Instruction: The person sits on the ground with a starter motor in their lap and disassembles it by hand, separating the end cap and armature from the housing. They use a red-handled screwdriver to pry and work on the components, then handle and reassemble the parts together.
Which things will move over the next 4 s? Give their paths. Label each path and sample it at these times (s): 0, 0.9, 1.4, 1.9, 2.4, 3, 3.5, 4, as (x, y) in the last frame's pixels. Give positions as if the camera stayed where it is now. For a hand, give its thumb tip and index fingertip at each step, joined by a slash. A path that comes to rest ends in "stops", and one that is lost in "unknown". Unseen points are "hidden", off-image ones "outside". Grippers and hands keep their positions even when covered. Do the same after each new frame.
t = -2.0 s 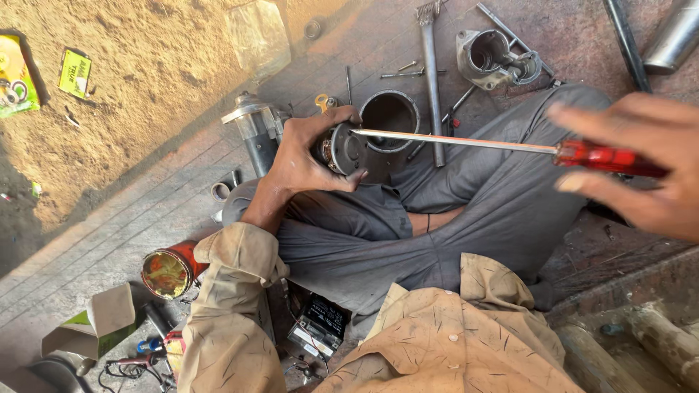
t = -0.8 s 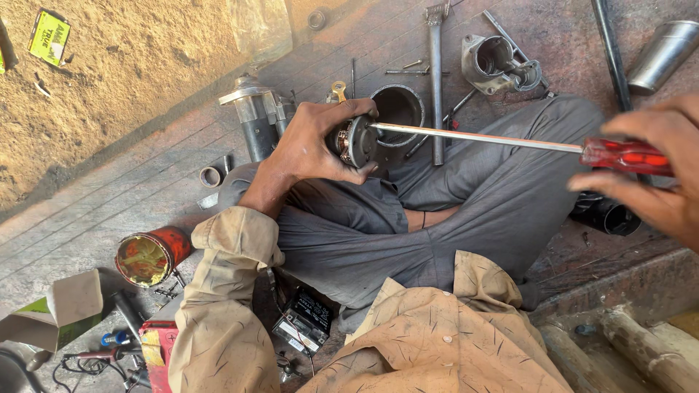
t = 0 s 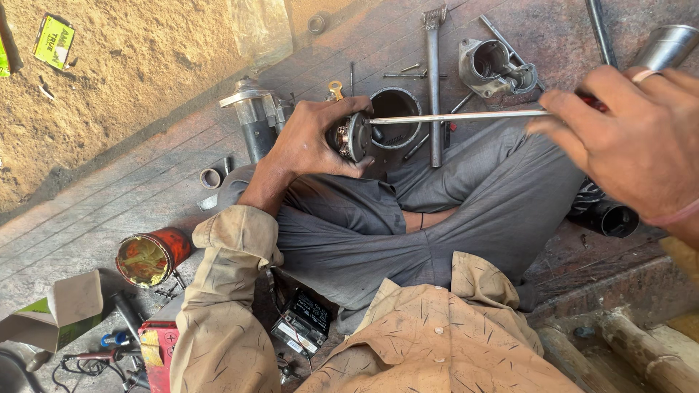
red-handled screwdriver: (513, 114) (523, 127) (525, 120) (528, 124) (527, 122) (529, 123) (527, 119) (526, 116)
right hand: (533, 151)/(549, 105) (500, 143)/(502, 121) (491, 132)/(504, 114) (485, 139)/(494, 120) (476, 142)/(496, 114) (472, 130)/(487, 118) (466, 142)/(479, 114) (467, 127)/(474, 112)

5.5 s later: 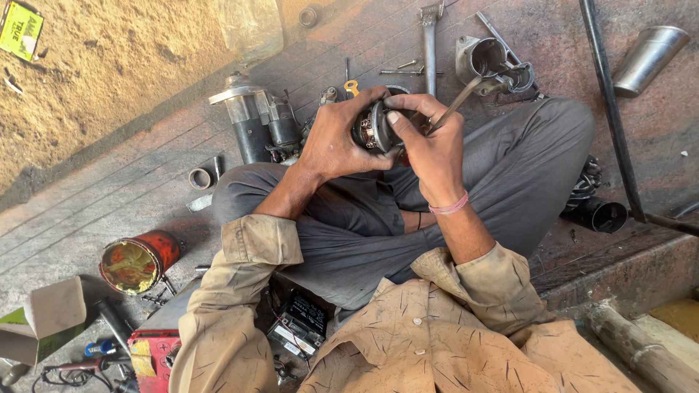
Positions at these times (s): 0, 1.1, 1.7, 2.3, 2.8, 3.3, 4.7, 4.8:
red-handled screwdriver: (450, 111) (505, 95) (494, 137) (507, 165) (513, 158) (515, 168) (513, 165) (515, 162)
armature with copper brush plate: (365, 130) (356, 117) (331, 115) (323, 126) (324, 125) (329, 134) (337, 140) (337, 139)
round metal end cap: (382, 127) (376, 114) (355, 113) (349, 125) (350, 124) (353, 135) (359, 143) (359, 140)
left hand: (390, 157)/(385, 90) (387, 141)/(377, 83) (366, 143)/(359, 83) (359, 155)/(357, 91) (359, 155)/(359, 91) (358, 164)/(365, 102) (363, 170)/(369, 112) (363, 168)/(370, 111)
right hand: (391, 117)/(389, 105) (479, 97)/(457, 112) (524, 168)/(515, 152) (562, 187)/(556, 167) (567, 184)/(569, 147) (577, 181)/(565, 168) (572, 192)/(566, 156) (582, 187)/(571, 158)

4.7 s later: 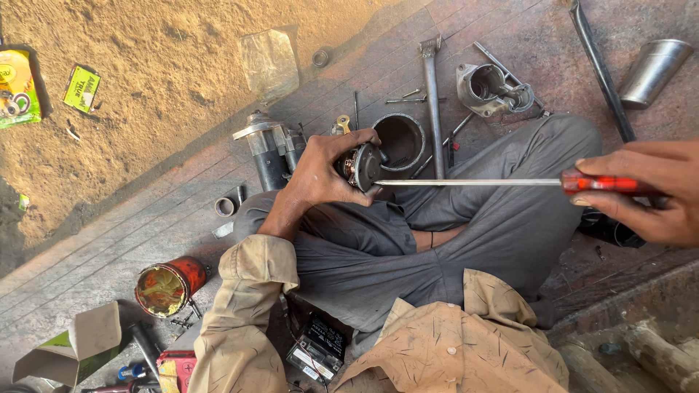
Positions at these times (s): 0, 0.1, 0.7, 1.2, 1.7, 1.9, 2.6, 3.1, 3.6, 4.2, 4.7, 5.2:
red-handled screwdriver: (524, 182) (526, 178) (534, 168) (527, 177) (536, 169) (538, 166) (546, 166) (543, 170) (545, 166) (547, 167) (550, 169) (549, 157)
armature with copper brush plate: (347, 166) (348, 165) (350, 160) (357, 161) (358, 161) (359, 163) (362, 164) (364, 164) (362, 159) stops
round metal end cap: (368, 167) (368, 165) (371, 159) (376, 161) (377, 161) (378, 163) (379, 164) (382, 164) (381, 159) stops
left hand: (373, 192)/(376, 138) (374, 190)/(377, 138) (377, 187)/(378, 133) (382, 187)/(383, 133) (382, 188)/(386, 136) (384, 190)/(388, 136) (384, 191)/(389, 137) (385, 192)/(390, 136) (385, 186)/(386, 131) stops
right hand: (588, 206)/(578, 170) (598, 201)/(583, 172) (570, 190)/(568, 152) (535, 196)/(535, 177) (529, 186)/(539, 166) (528, 183)/(534, 165) (515, 186)/(514, 166) (515, 186)/(517, 171) (503, 184)/(506, 154) (517, 172)/(509, 165) (490, 187)/(495, 168) (504, 171)/(491, 154)

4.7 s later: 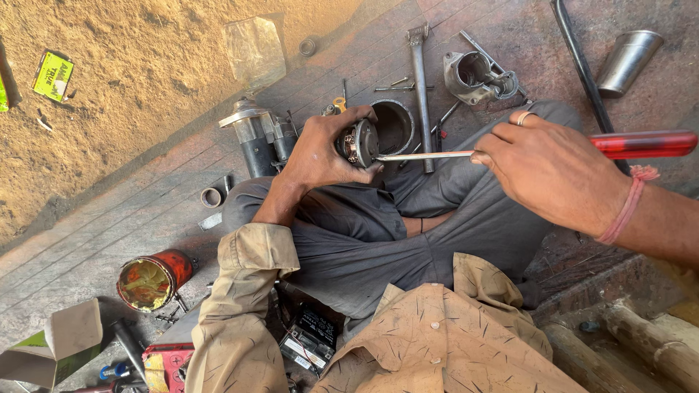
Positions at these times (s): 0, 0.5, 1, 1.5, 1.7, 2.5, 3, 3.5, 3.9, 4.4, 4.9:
red-handled screwdriver: (535, 151) (534, 139) (537, 131) (534, 126) (532, 123) (401, 149) (457, 117) (442, 116) (450, 114) (623, 126) (545, 84)
armature with copper brush plate: (349, 143) (349, 144) (349, 143) (352, 143) (354, 143) (357, 160) (356, 153) (350, 142) (339, 134) (333, 134) (333, 127)
round metal end cap: (367, 143) (366, 144) (367, 143) (371, 143) (372, 142) (373, 160) (369, 153) (363, 140) (351, 129) (346, 130) (345, 123)
left hand: (374, 171)/(374, 114) (373, 171)/(374, 116) (374, 170)/(375, 115) (377, 171)/(378, 117) (379, 171)/(380, 117) (374, 186)/(375, 126) (375, 181)/(368, 122) (371, 164)/(356, 109) (367, 146)/(342, 102) (363, 147)/(336, 103) (363, 140)/(334, 99)
right hand: (479, 170)/(483, 151) (492, 154)/(479, 137) (485, 139)/(488, 139) (486, 146)/(472, 130) (479, 126)/(483, 130) (384, 175)/(389, 169) (415, 125)/(416, 126) (416, 111)/(420, 115) (423, 110)/(426, 111) (597, 50)/(598, 51) (537, 94)/(550, 87)

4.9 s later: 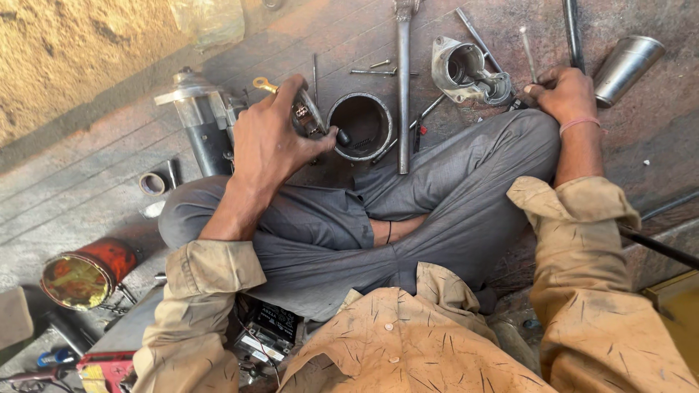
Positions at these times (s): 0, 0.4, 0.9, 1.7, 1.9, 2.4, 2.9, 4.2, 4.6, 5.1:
armature with copper brush plate: (298, 116) (301, 107) (303, 95) (304, 90) (329, 115) (363, 154) (378, 162) (227, 139) (260, 160) (241, 155)
round metal end cap: (313, 111) (310, 103) (303, 93) (307, 89) (337, 116) (387, 167) (404, 189) (424, 120) (421, 120) (418, 114)
hollow cylindrical motor housing: (359, 127) (358, 127) (382, 97) (354, 129) (350, 134) stops
left hand: (333, 132)/(301, 81) (334, 124)/(297, 73) (336, 110)/(298, 63) (341, 113)/(306, 56) (359, 139)/(339, 73) (403, 187)/(383, 112) (404, 214)/(357, 92) (278, 202)/(190, 80) (312, 219)/(221, 106) (289, 220)/(199, 99)
right hand: (524, 84)/(539, 77) (373, 119)/(385, 85) (417, 79)/(412, 50) (379, 113)/(382, 88) (389, 107)/(397, 85) (363, 190)/(403, 119) (416, 194)/(417, 127) (460, 103)/(433, 106) (456, 107)/(429, 109) (437, 109)/(426, 100)

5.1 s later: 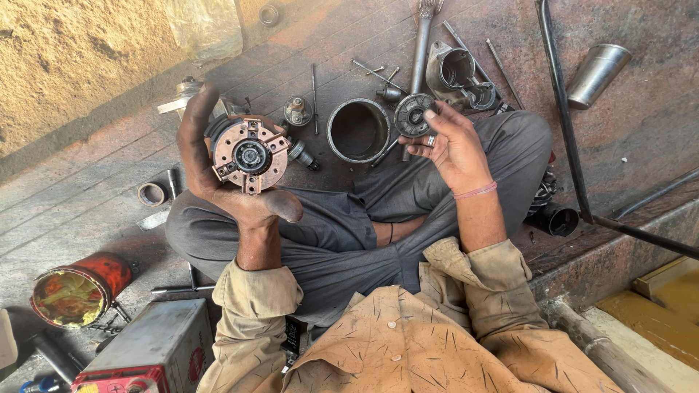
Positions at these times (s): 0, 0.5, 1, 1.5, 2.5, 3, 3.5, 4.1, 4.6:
armature with copper brush plate: (250, 155) (255, 156) (256, 155) (257, 158) (217, 131) (199, 122) (241, 107) (191, 109) (208, 127)
round metal end cap: (416, 116) (421, 121) (415, 117) (411, 114) (359, 57) (344, 81) stops
black and white patterned rag: (544, 190) (544, 190) (544, 190) (544, 190) (544, 190) hidden hidden (534, 197) (616, 175)
left hand: (299, 217)/(207, 102) (307, 214)/(211, 99) (308, 211)/(210, 95) (313, 216)/(210, 99) (275, 170)/(140, 81) (241, 160)/(122, 76) (292, 136)/(196, 88) (223, 115)/(183, 119) (196, 122)/(205, 110)
right hand: (430, 114)/(420, 107) (423, 122)/(419, 109) (433, 123)/(420, 97) (431, 122)/(419, 92) (370, 60)/(366, 42) (374, 73)/(373, 62) (545, 101)/(564, 87) (524, 210)/(539, 186) (643, 195)/(649, 190)

